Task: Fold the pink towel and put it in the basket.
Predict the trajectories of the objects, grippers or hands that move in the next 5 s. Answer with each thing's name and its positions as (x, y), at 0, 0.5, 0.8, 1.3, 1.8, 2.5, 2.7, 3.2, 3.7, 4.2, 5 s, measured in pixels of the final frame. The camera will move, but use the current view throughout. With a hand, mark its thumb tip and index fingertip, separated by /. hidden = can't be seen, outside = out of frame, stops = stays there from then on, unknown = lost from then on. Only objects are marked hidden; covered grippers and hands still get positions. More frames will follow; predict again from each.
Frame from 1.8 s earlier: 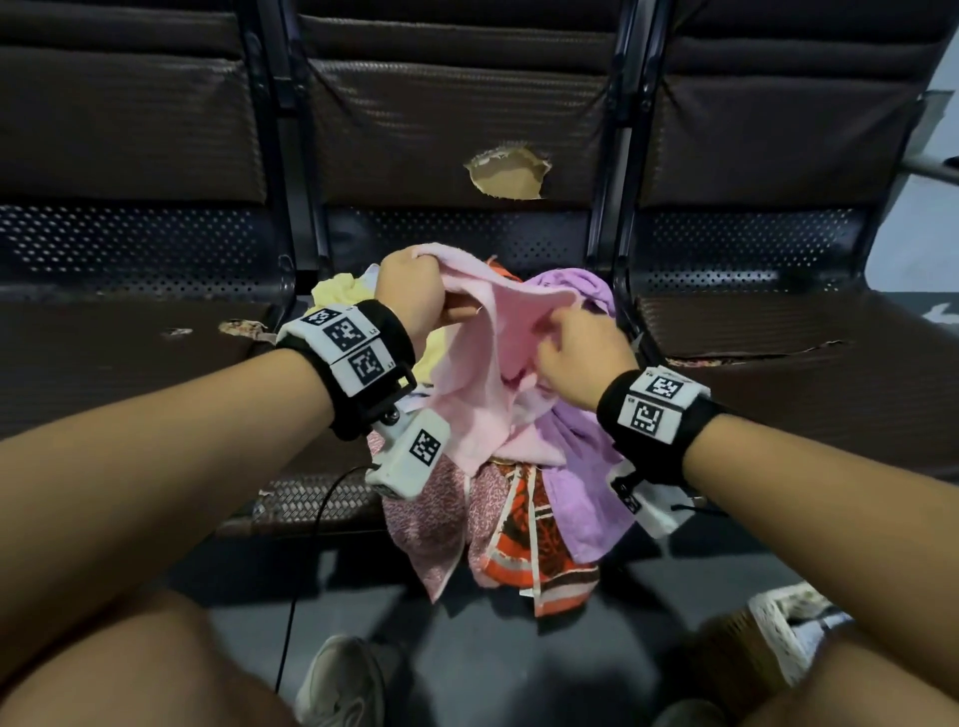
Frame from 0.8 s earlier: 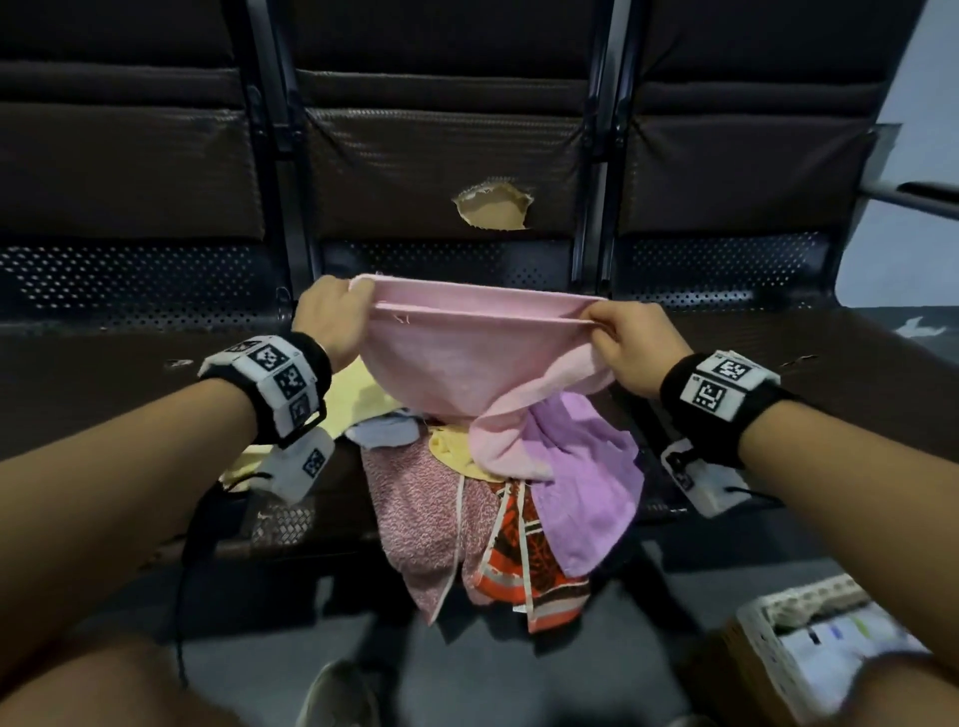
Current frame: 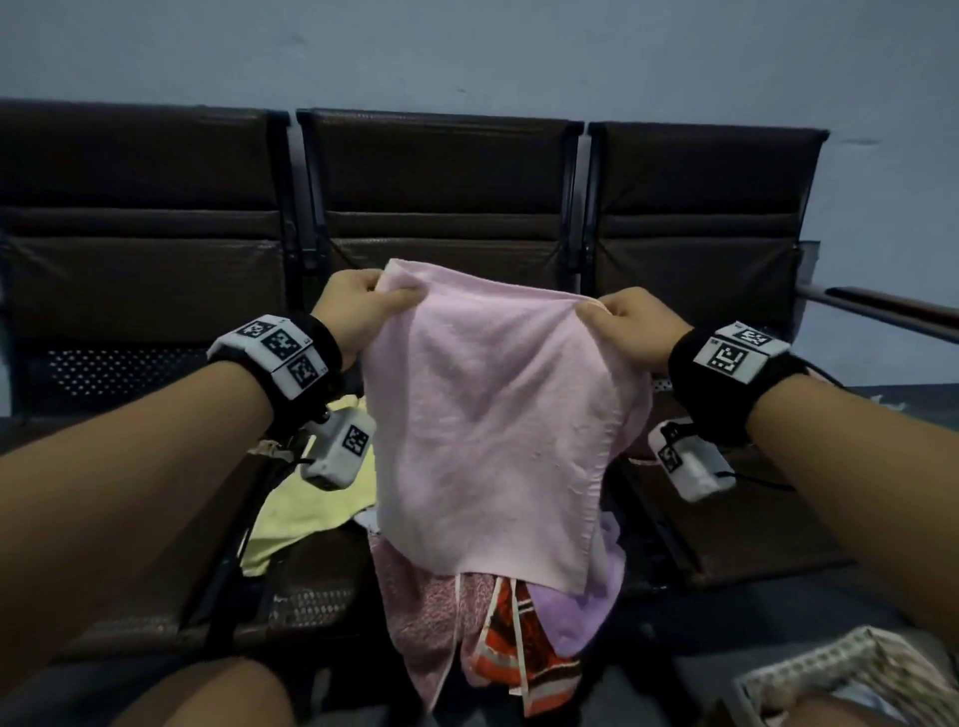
pink towel: (491, 420) (509, 433) (528, 419) (531, 390) (515, 433) (505, 475) (505, 474) (502, 470) (501, 488) (503, 489) (716, 484)
left hand: (426, 290)/(418, 297) (548, 323)/(535, 359) (499, 353)/(508, 306) (499, 301)/(510, 301) (475, 438)/(484, 425) (474, 436)/(473, 446) (466, 437)/(461, 444) (465, 515)/(476, 484) (465, 458)/(454, 463) (464, 525)/(481, 472) (694, 448)/(677, 467)
right hand: (577, 305)/(598, 345) (519, 301)/(518, 322) (543, 358)/(505, 339) (570, 311)/(575, 316) (545, 436)/(540, 437) (535, 441)/(537, 445) (533, 439)/(533, 425) (548, 504)/(538, 492) (545, 478)/(545, 485) (532, 470)/(531, 450) (693, 461)/(681, 454)

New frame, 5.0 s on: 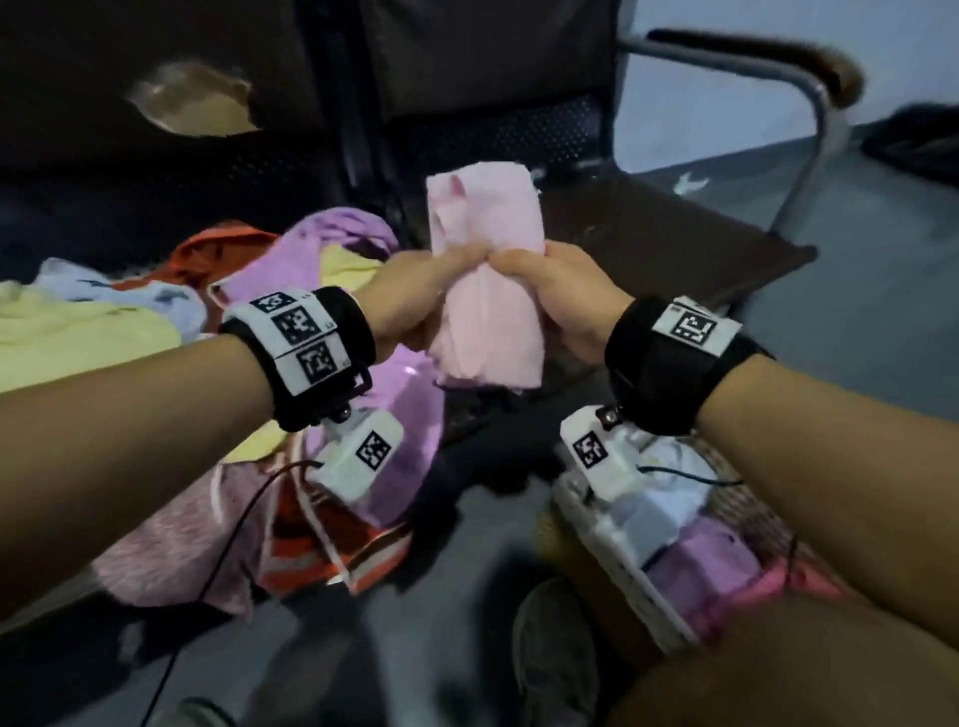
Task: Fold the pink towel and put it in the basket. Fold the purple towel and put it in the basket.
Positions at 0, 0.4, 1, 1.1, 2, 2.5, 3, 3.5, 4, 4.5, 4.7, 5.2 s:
pink towel: (487, 277) (751, 489) (710, 565) (715, 567) (626, 569) (626, 569) (626, 569) (626, 569) (626, 569) hidden hidden hidden
purple towel: (382, 382) (382, 382) (382, 382) (382, 382) (382, 382) (309, 345) (354, 338) (349, 357) (294, 288) (262, 308) (258, 313) (252, 324)
left hand: (490, 242)/(482, 275) (737, 455)/(722, 461) (708, 526)/(694, 527) (721, 513)/(701, 516) (267, 419)/(259, 418) (259, 416)/(261, 370) (262, 269)/(251, 292) (294, 321)/(264, 307) (130, 174)/(171, 195) (104, 157)/(97, 137) (98, 183)/(54, 175) (104, 215)/(93, 185)
right hand: (493, 261)/(482, 257) (746, 460)/(725, 466) (715, 547)/(711, 571) (721, 542)/(724, 568) (301, 377)/(317, 373) (304, 349)/(322, 364) (364, 327)/(393, 337) (322, 306)/(302, 313) (317, 200)/(285, 186) (287, 284)/(257, 299) (311, 317)/(279, 339) (292, 342)/(319, 367)

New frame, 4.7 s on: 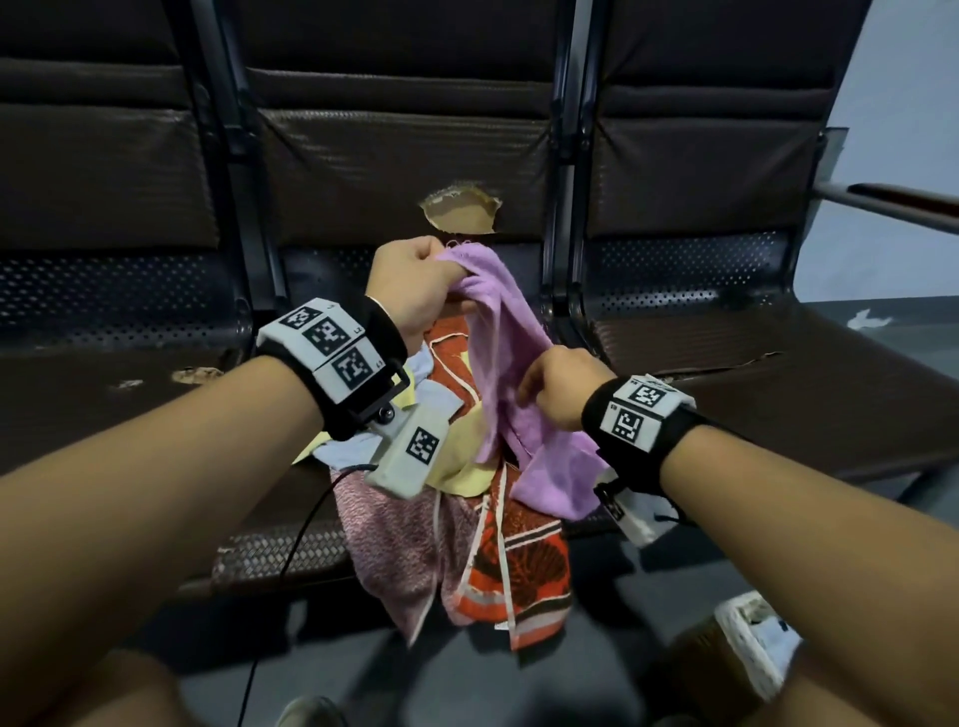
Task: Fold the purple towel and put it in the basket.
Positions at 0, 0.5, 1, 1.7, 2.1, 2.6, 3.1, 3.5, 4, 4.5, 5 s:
purple towel: (517, 382) (507, 386) (490, 378) (497, 394) (481, 385) (492, 329) (489, 322) (471, 355) (510, 343) (507, 213) (487, 401)
left hand: (454, 279)/(447, 275) (450, 299)/(456, 281) (376, 266)/(376, 270) (385, 303)/(382, 326) (324, 286)/(343, 310) (361, 225)/(339, 209) (361, 101)/(355, 156) (517, 179)/(518, 212) (476, 205)/(484, 192) (451, 97)/(443, 85) (451, 442)/(439, 441)
right hand: (543, 391)/(512, 403) (519, 407)/(535, 433) (525, 393)/(532, 384) (594, 402)/(612, 405) (603, 371)/(589, 379) (639, 268)/(614, 281) (606, 144)/(594, 174) (501, 161)/(489, 186) (494, 198)/(492, 219) (583, 111)/(556, 106) (556, 433)/(564, 445)

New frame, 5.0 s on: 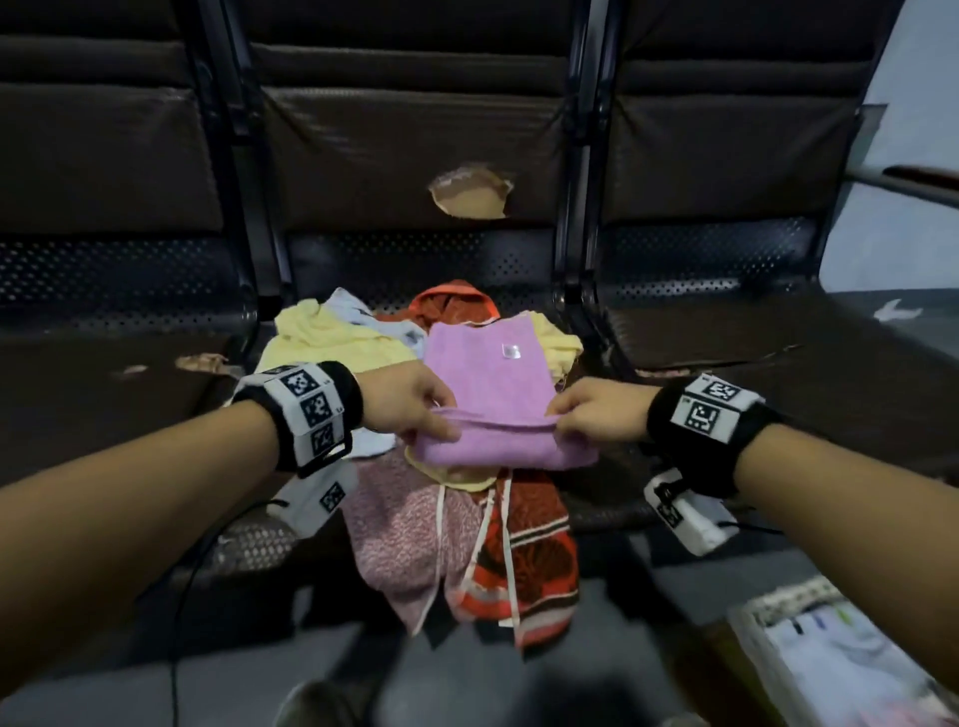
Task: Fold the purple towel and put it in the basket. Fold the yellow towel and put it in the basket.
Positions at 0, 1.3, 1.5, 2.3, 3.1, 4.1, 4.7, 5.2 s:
purple towel: (494, 393) (491, 382) (495, 395) (487, 404) outside outside hidden hidden
yellow towel: (551, 348) (551, 348) (551, 348) (551, 348) (551, 348) (551, 348) (551, 348) (499, 381)
left hand: (455, 437)/(443, 436) (453, 403)/(445, 409) (448, 375)/(457, 388) (455, 409)/(466, 381) outside/(954, 546) outside (547, 415)/(547, 402) (375, 418)/(378, 416)
right hand: (566, 429)/(574, 441) (546, 421)/(530, 407) (567, 406)/(553, 408) (487, 435)/(501, 401) outside outside (566, 412)/(561, 415) (401, 463)/(415, 424)

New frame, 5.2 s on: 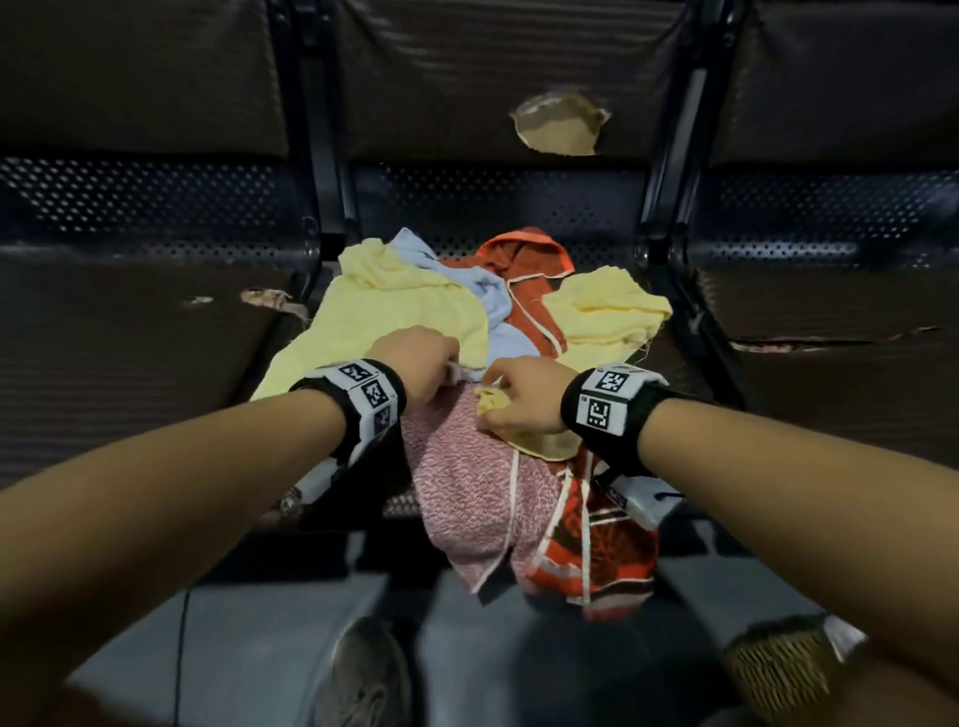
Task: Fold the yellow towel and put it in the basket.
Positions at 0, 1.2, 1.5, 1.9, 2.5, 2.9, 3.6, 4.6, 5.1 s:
yellow towel: (584, 342) (564, 325) (584, 337) (580, 351) (591, 378) (610, 377) (606, 381) (559, 365) (524, 347)
left hand: (445, 370)/(447, 368) (546, 320)/(528, 223) (599, 251)/(593, 252) (546, 275)/(541, 280) (565, 301)/(552, 331) (594, 253)/(585, 283) (546, 285)/(561, 277) (515, 270)/(497, 288) (415, 247)/(434, 231)
right hand: (473, 421)/(485, 380) (602, 288)/(599, 284) (619, 249)/(614, 232) (661, 270)/(630, 281) (645, 312)/(659, 287) (651, 307)/(654, 349) (673, 307)/(668, 293) (630, 310)/(601, 292) (614, 317)/(598, 318)

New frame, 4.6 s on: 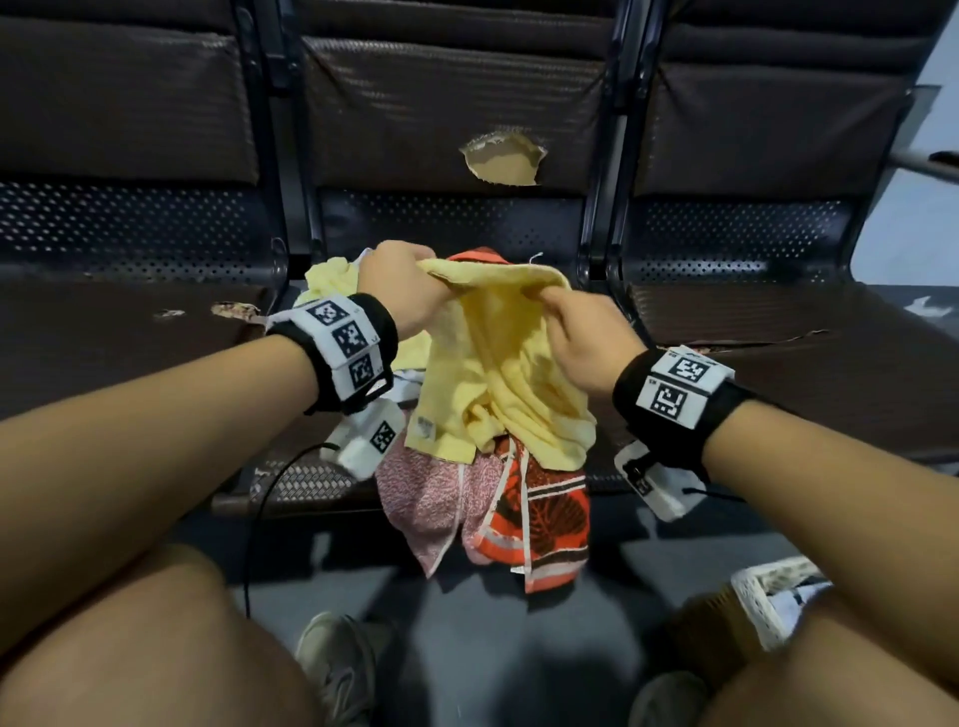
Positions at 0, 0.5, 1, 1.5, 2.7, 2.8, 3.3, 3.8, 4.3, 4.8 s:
yellow towel: (498, 360) (468, 345) (451, 351) (453, 337) (532, 248) (535, 235) (529, 250) (559, 253) (556, 297) (567, 201)
left hand: (456, 279)/(441, 293) (371, 260)/(388, 248) (399, 253)/(417, 248) (397, 244)/(415, 226) (427, 125)/(419, 104) (434, 94)/(432, 83) (471, 8)/(463, 64) (531, 134)/(533, 109) (521, 148)/(511, 177) (516, 178)/(525, 180)
right hand: (550, 311)/(529, 297) (539, 317)/(529, 319) (457, 371)/(485, 392) (473, 364)/(516, 389) (719, 150)/(676, 174) (711, 111)/(682, 150) (645, 83)/(632, 142) (595, 171)/(547, 149) (618, 192)/(636, 205) (624, 198)/(614, 216)

